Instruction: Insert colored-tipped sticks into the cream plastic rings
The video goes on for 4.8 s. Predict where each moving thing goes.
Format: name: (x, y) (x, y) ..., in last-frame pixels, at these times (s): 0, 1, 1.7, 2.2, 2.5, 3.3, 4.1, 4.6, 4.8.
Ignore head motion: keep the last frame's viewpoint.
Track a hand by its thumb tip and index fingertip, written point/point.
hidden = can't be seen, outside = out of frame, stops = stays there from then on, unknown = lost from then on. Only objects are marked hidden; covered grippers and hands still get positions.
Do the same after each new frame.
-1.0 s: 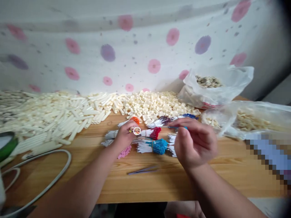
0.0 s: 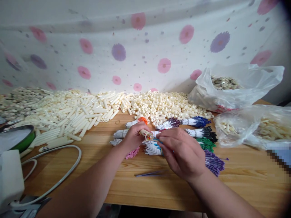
cream plastic barrel with ring end: (146, 134) (149, 128) (151, 129) (150, 128) (150, 128) (163, 140) (197, 147) (198, 149) (190, 142)
purple-tipped stick: hidden hidden hidden hidden hidden hidden hidden (219, 143) (214, 158)
left hand: (150, 135)/(148, 138) (150, 131)/(148, 126) (152, 135)/(147, 127) (152, 134)/(145, 126) (152, 132)/(145, 126) (172, 145)/(166, 148) (201, 153)/(201, 158) (202, 153)/(201, 157) (209, 152)/(204, 158)
right hand: (161, 143)/(156, 141) (163, 131)/(159, 130) (163, 131)/(163, 135) (163, 130)/(161, 134) (162, 131)/(159, 133) (228, 164)/(222, 163) (206, 152)/(204, 152) (240, 145)/(237, 149) (239, 153)/(235, 158)

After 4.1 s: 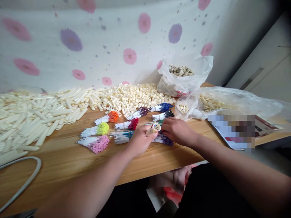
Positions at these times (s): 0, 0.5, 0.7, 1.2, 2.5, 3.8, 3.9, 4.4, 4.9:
cream plastic barrel with ring end: (154, 129) (154, 130) (146, 126) (141, 126) (149, 133) (153, 122) (151, 119) (160, 140) (161, 142)
purple-tipped stick: hidden (170, 122) (162, 134) (156, 127) (156, 136) hidden hidden hidden hidden
left hand: (157, 133)/(157, 137) (156, 133)/(157, 136) (157, 131)/(157, 136) (155, 131)/(155, 136) (154, 131)/(152, 129) (149, 126)/(149, 125) (149, 124)/(147, 126) (152, 136)/(155, 137) (153, 139)/(155, 140)
right hand: (163, 132)/(163, 132) (181, 121)/(181, 124) (176, 126)/(175, 131) (164, 127)/(161, 123) (163, 138)/(156, 136) (174, 119)/(170, 119) (172, 119)/(170, 119) (166, 122)/(165, 123) (163, 121)/(163, 123)

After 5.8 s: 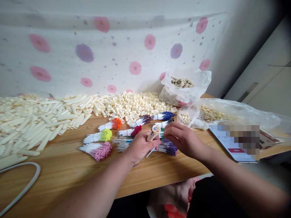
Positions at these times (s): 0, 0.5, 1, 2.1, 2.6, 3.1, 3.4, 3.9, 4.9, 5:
cream plastic barrel with ring end: (154, 132) (148, 130) (148, 137) (150, 137) (154, 135) (154, 132) (153, 131) (155, 131) (157, 127) (161, 119)
green-tipped stick: (155, 147) (157, 132) (192, 141) (166, 137) hidden hidden hidden hidden hidden hidden
left hand: (162, 142)/(159, 146) (158, 137)/(156, 141) (153, 134)/(154, 135) (156, 137)/(155, 135) (151, 136)/(156, 131) (152, 135)/(151, 129) (152, 133)/(149, 129) (153, 133)/(149, 129) (160, 129)/(160, 130) (164, 124)/(165, 124)
right hand: (168, 135)/(165, 138) (161, 132)/(161, 134) (205, 148)/(197, 145) (173, 140)/(167, 139) (169, 137)/(166, 138) (167, 132)/(164, 135) (166, 131)/(163, 135) (166, 131)/(166, 138) (173, 123)/(172, 125) (173, 123)/(171, 125)

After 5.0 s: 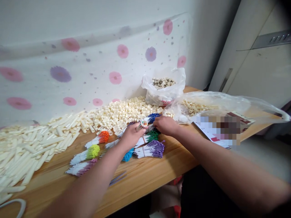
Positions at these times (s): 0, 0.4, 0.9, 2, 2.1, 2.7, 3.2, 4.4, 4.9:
cream plastic barrel with ring end: (142, 125) (147, 121) (144, 126) (128, 146) (128, 148) (131, 147) (133, 144) (131, 139) (132, 141)
black-tipped stick: hidden hidden (146, 141) (145, 150) (138, 156) (121, 152) hidden hidden hidden
left hand: (145, 131)/(148, 130) (149, 127)/(151, 125) (152, 134)/(152, 136) (132, 141)/(134, 144) (133, 142)/(134, 146) (134, 144)/(134, 147) (126, 149)/(135, 139) (130, 142)/(129, 139) (133, 143)/(135, 142)
right hand: (157, 126)/(157, 128) (156, 125)/(156, 127) (162, 126)/(161, 131) (151, 161)/(144, 155) (145, 171)/(141, 165) (132, 156)/(120, 159) (142, 146)/(136, 148) (140, 139)/(139, 141) (142, 139)/(140, 142)

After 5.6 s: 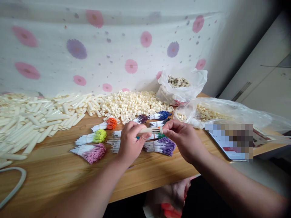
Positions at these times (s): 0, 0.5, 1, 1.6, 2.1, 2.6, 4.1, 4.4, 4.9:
cream plastic barrel with ring end: (151, 130) (150, 129) (150, 126) (142, 119) (143, 119) (143, 120) (138, 131) (139, 129) (138, 132)
dark-blue-tipped stick: hidden hidden hidden hidden hidden hidden (150, 120) (170, 137) (149, 144)
left hand: (150, 132)/(147, 130) (149, 131)/(144, 129) (147, 129)/(144, 128) (138, 124)/(139, 127) (139, 125)/(139, 128) (139, 124)/(140, 127) (146, 129)/(146, 131) (142, 128)/(141, 130) (142, 130)/(142, 132)
right hand: (161, 129)/(165, 133) (162, 128)/(164, 133) (170, 119)/(170, 123) (166, 112)/(167, 111) (170, 116)/(170, 113) (172, 112)/(172, 112) (157, 123)/(157, 124) (182, 143)/(175, 143) (166, 161)/(155, 159)

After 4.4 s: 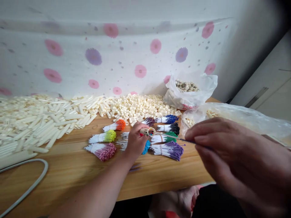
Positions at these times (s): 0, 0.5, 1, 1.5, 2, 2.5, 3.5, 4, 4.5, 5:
cream plastic barrel with ring end: (149, 131) (148, 134) (150, 134) (154, 133) (155, 131) (153, 129) (154, 129) (153, 128) (151, 127) (153, 130)
dark-blue-tipped stick: (184, 140) (164, 145) (159, 140) hidden hidden hidden hidden hidden hidden hidden
left hand: (151, 131)/(150, 133) (151, 132)/(151, 134) (151, 132)/(152, 134) (154, 140)/(156, 131) (153, 135)/(153, 130) (153, 132)/(150, 128) (151, 130)/(154, 132) (152, 131)/(150, 128) (152, 131)/(150, 128) (154, 133)/(150, 128)
right hand: (195, 146)/(189, 145) (180, 162)/(170, 159) (167, 151)/(161, 149) (171, 141)/(162, 139) (168, 135)/(166, 135) (167, 131)/(163, 131) (167, 136)/(156, 128) (169, 135)/(159, 132) (170, 134)/(161, 129) (171, 135)/(162, 137)

